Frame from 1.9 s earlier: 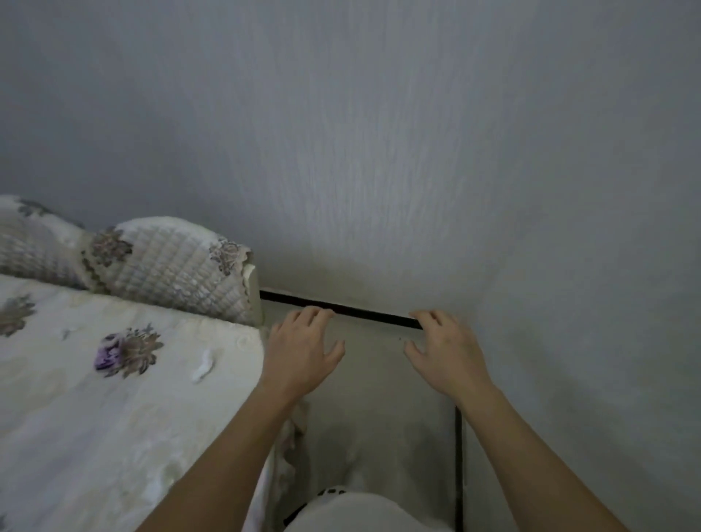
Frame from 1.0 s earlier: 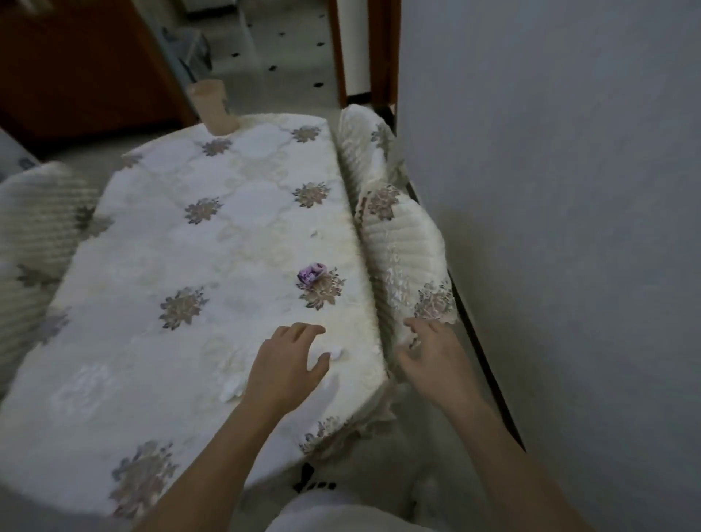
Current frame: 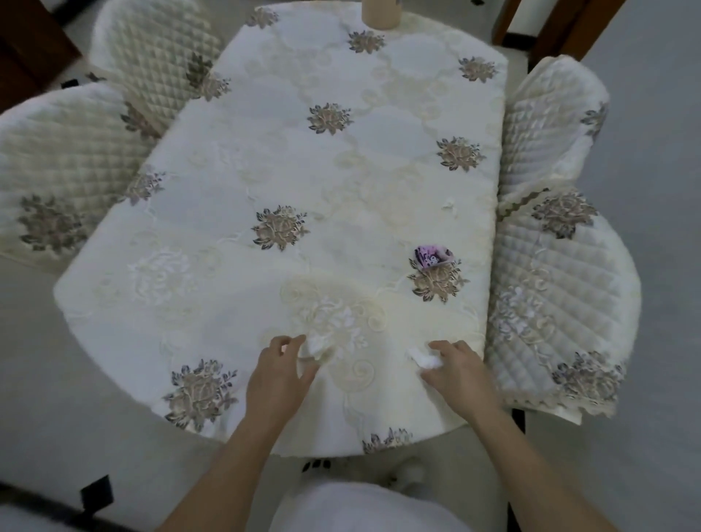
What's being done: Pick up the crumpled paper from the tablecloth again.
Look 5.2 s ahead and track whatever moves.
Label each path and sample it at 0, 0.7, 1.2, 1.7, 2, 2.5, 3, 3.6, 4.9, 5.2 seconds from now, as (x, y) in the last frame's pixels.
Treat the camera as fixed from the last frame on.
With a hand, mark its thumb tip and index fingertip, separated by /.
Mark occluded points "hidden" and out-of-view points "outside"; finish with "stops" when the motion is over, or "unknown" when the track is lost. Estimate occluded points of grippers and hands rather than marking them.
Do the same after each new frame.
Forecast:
elongated crumpled white paper: (425, 358) (419, 362) (434, 293) (443, 266) (351, 309) (127, 420) outside outside outside outside
crumpled white paper ball: (315, 347) (322, 344) (340, 297) (321, 296) (226, 389) outside outside outside outside outside
left hand: (317, 363)/(303, 340) (318, 361)/(312, 355) (351, 297)/(341, 297) (337, 299)/(328, 301) (240, 391)/(232, 396) outside outside outside outside outside
right hand: (421, 376)/(429, 348) (415, 367)/(421, 373) (430, 300)/(434, 312) (443, 274)/(443, 285) (350, 327)/(357, 333) (109, 455)/(132, 447) outside outside outside outside

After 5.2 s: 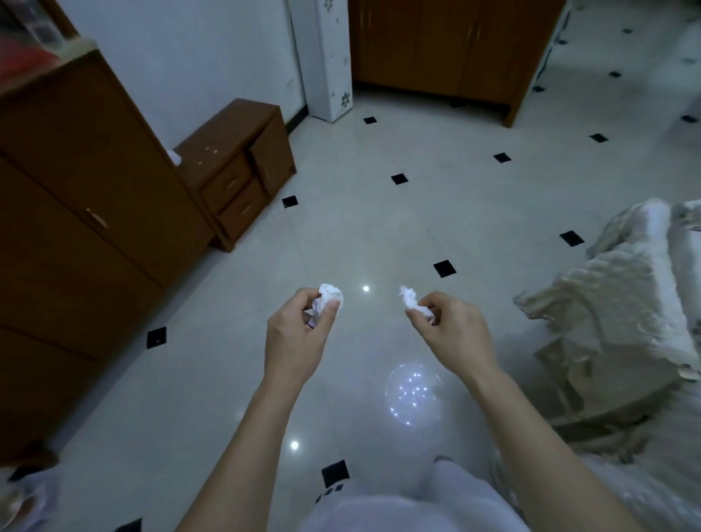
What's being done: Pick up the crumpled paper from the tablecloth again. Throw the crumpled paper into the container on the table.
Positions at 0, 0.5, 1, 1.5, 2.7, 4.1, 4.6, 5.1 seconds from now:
elongated crumpled white paper: (415, 304) (485, 214) (547, 135) (579, 93) outside outside outside outside
crumpled white paper ball: (326, 301) (416, 192) (489, 117) (531, 67) outside outside outside outside
left hand: (335, 300)/(330, 310) (424, 192)/(418, 197) (495, 119)/(491, 121) (537, 67)/(532, 70) outside outside outside outside
right hand: (415, 310)/(424, 320) (484, 213)/(491, 232) (547, 130)/(549, 152) (578, 89)/(579, 105) outside outside outside outside

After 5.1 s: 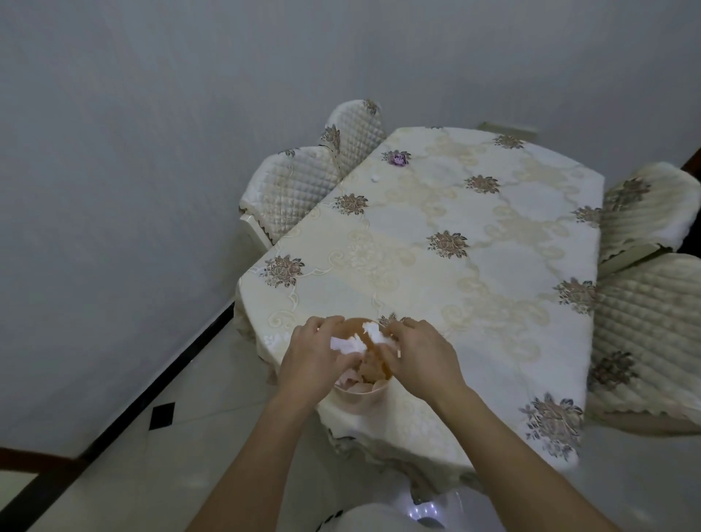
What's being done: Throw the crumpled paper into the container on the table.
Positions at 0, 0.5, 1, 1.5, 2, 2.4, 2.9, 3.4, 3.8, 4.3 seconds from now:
left hand: (360, 355)/(344, 323) (344, 350)/(331, 324) (264, 351)/(245, 326) (126, 453)/(88, 436) (67, 374)/(44, 361) (42, 279)/(31, 265) (83, 209)/(82, 200) (162, 152)/(163, 145) (204, 128)/(209, 126) (259, 104)/(264, 101)
right hand: (382, 343)/(386, 334) (390, 352)/(395, 331) (330, 336)/(331, 306) (218, 381)/(217, 354) (146, 332)/(150, 312) (111, 264)/(117, 247) (148, 208)/(154, 196) (207, 163)/(212, 154) (242, 150)/(249, 144) (272, 124)/(280, 125)

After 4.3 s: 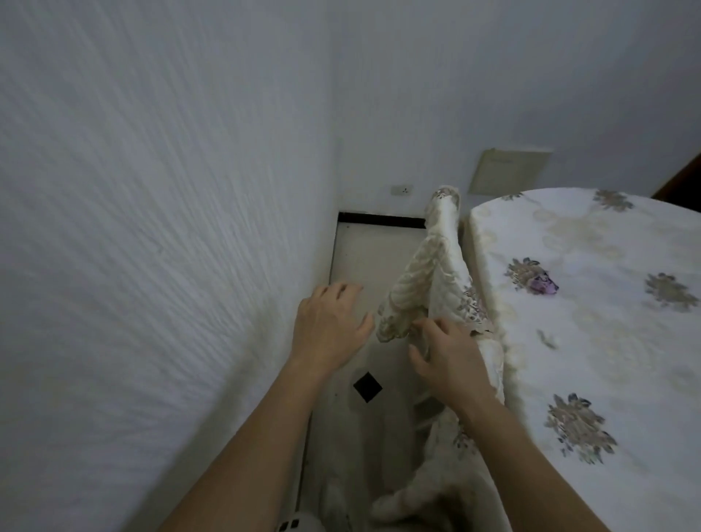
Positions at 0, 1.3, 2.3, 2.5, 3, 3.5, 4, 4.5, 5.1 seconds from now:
crumpled purple patterned paper: (541, 283) (541, 283) (555, 289) (557, 293) (575, 302) (607, 266) (635, 271) (625, 364) outside
small white paper scrap: (547, 339) (547, 339) (547, 339) (555, 343) (570, 344) (625, 330) (652, 340) (549, 444) outside
left hand: (369, 314)/(356, 291) (534, 220)/(540, 214) (538, 282)/(562, 283) (541, 289)/(571, 289) (572, 292)/(556, 291) (602, 268)/(593, 269) (627, 274)/(613, 273) (614, 366)/(598, 353) outside
right hand: (414, 349)/(418, 334) (555, 273)/(568, 269) (545, 333)/(558, 339) (549, 337)/(556, 343) (570, 336)/(565, 343) (627, 322)/(622, 328) (654, 331)/(634, 335) (558, 432)/(531, 432) outside

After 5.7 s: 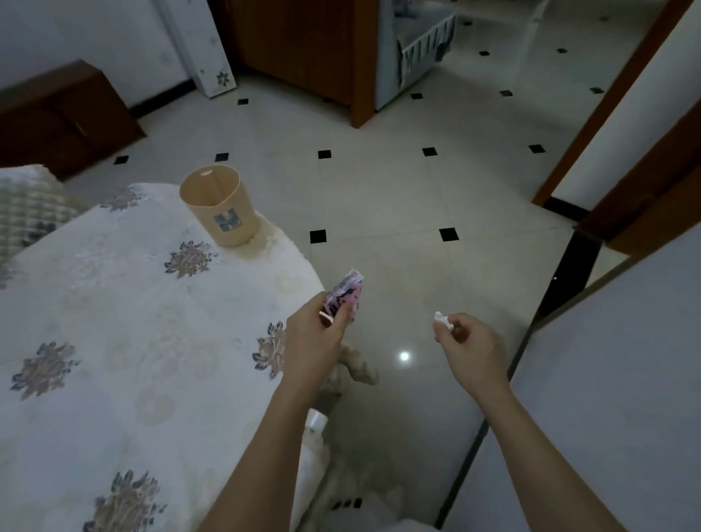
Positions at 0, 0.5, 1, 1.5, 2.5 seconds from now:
crumpled purple patterned paper: (343, 296) (372, 206) (353, 122) (296, 96) (196, 154)
small white paper scrap: (442, 320) (448, 221) (408, 125) (334, 89) (199, 137)
left hand: (345, 303)/(344, 322) (376, 209)/(379, 216) (356, 128)/(360, 132) (300, 98)/(305, 104) (206, 163)/(217, 156)
right hand: (439, 316)/(441, 341) (444, 220)/(449, 239) (406, 126)/(412, 137) (332, 87)/(344, 97) (198, 133)/(205, 140)

